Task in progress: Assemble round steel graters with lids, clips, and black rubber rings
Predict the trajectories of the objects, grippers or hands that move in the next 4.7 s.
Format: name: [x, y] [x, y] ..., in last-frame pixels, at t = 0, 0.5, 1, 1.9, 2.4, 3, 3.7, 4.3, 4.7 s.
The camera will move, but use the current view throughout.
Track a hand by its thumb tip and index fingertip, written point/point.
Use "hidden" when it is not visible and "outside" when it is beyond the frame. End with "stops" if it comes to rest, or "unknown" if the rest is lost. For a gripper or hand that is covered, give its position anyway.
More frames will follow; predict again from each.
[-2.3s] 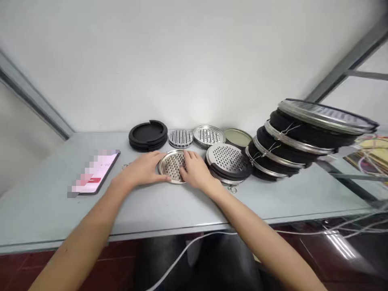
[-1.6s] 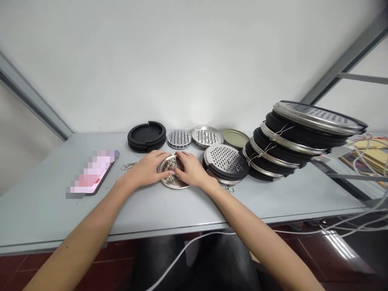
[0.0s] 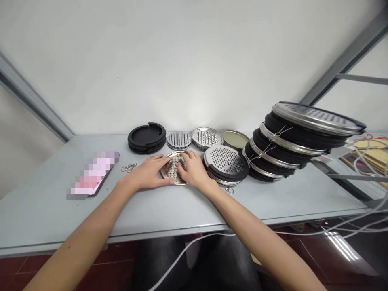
left hand: [174, 183]/[174, 157] [169, 185]/[171, 158] [172, 192]/[176, 159] [172, 195]/[177, 157] stops
right hand: [177, 163]/[179, 154] [177, 164]/[179, 158] [177, 164]/[178, 161] [174, 166]/[176, 159] [173, 168]/[176, 158] [173, 168]/[176, 158] [171, 168]/[176, 159] [172, 167]/[176, 163] [173, 167]/[176, 163]

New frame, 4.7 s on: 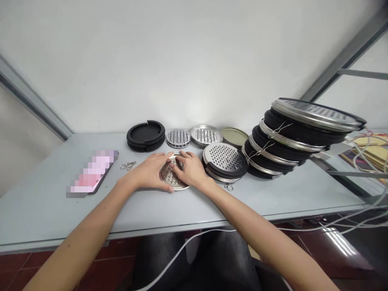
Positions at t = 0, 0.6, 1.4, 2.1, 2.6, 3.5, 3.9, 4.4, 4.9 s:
right hand: [172, 164]/[175, 161] [175, 164]/[179, 146] [172, 166]/[178, 146] [173, 165]/[176, 156] [173, 163]/[176, 157] [172, 163]/[174, 161] [173, 164]/[175, 161] [176, 163]/[177, 156] [176, 163]/[177, 156]

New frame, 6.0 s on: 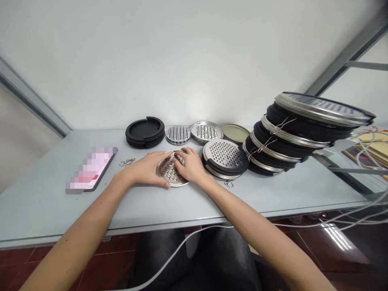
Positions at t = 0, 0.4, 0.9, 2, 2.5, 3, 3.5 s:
left hand: [169, 188]/[174, 152] [169, 188]/[174, 152] [169, 188]/[174, 152] [169, 188]/[174, 151] [169, 188]/[173, 152] [168, 187]/[172, 151] [170, 171]/[174, 153]

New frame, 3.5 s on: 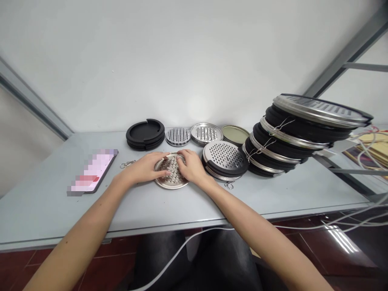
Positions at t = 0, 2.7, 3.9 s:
right hand: [177, 157]/[176, 154] [182, 162]/[178, 163] [181, 161]/[178, 163]

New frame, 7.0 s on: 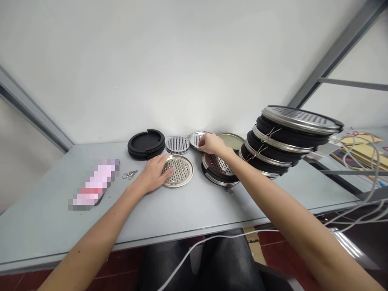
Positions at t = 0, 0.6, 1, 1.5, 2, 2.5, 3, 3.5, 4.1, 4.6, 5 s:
left hand: [174, 168]/[172, 155] [169, 164]/[169, 156] [171, 167]/[171, 158] [172, 170]/[172, 163] stops
right hand: [202, 148]/[200, 148] [207, 137]/[205, 138] [209, 140]/[206, 140] [204, 145]/[202, 145] [201, 143]/[200, 145] [201, 140]/[200, 141] [202, 136]/[201, 137] [204, 137]/[203, 138] [203, 146]/[202, 148] [198, 142]/[198, 144] [201, 139]/[202, 142]

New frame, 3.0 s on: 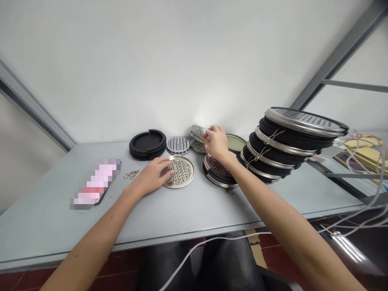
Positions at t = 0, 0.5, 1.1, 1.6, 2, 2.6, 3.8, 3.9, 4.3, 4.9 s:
round perforated steel grater disc: [204, 134] [204, 135] [203, 141] [200, 141] [202, 137] [207, 127] [173, 156] [173, 157] [172, 160] [173, 164]
left hand: [173, 171]/[174, 163] [173, 172]/[174, 165] [173, 173]/[174, 165] [173, 172]/[173, 165] [173, 173]/[174, 166] [173, 173]/[174, 166] [178, 181]/[161, 138] [178, 181]/[162, 138] [180, 182]/[166, 139] [177, 186]/[171, 144]
right hand: [203, 137]/[202, 138] [205, 138]/[204, 139] [205, 147]/[203, 149] [199, 143]/[199, 145] [203, 140]/[203, 143] [210, 134]/[211, 136] [191, 149]/[190, 153] [191, 149]/[190, 153] [189, 151]/[188, 155] [186, 152]/[186, 151]

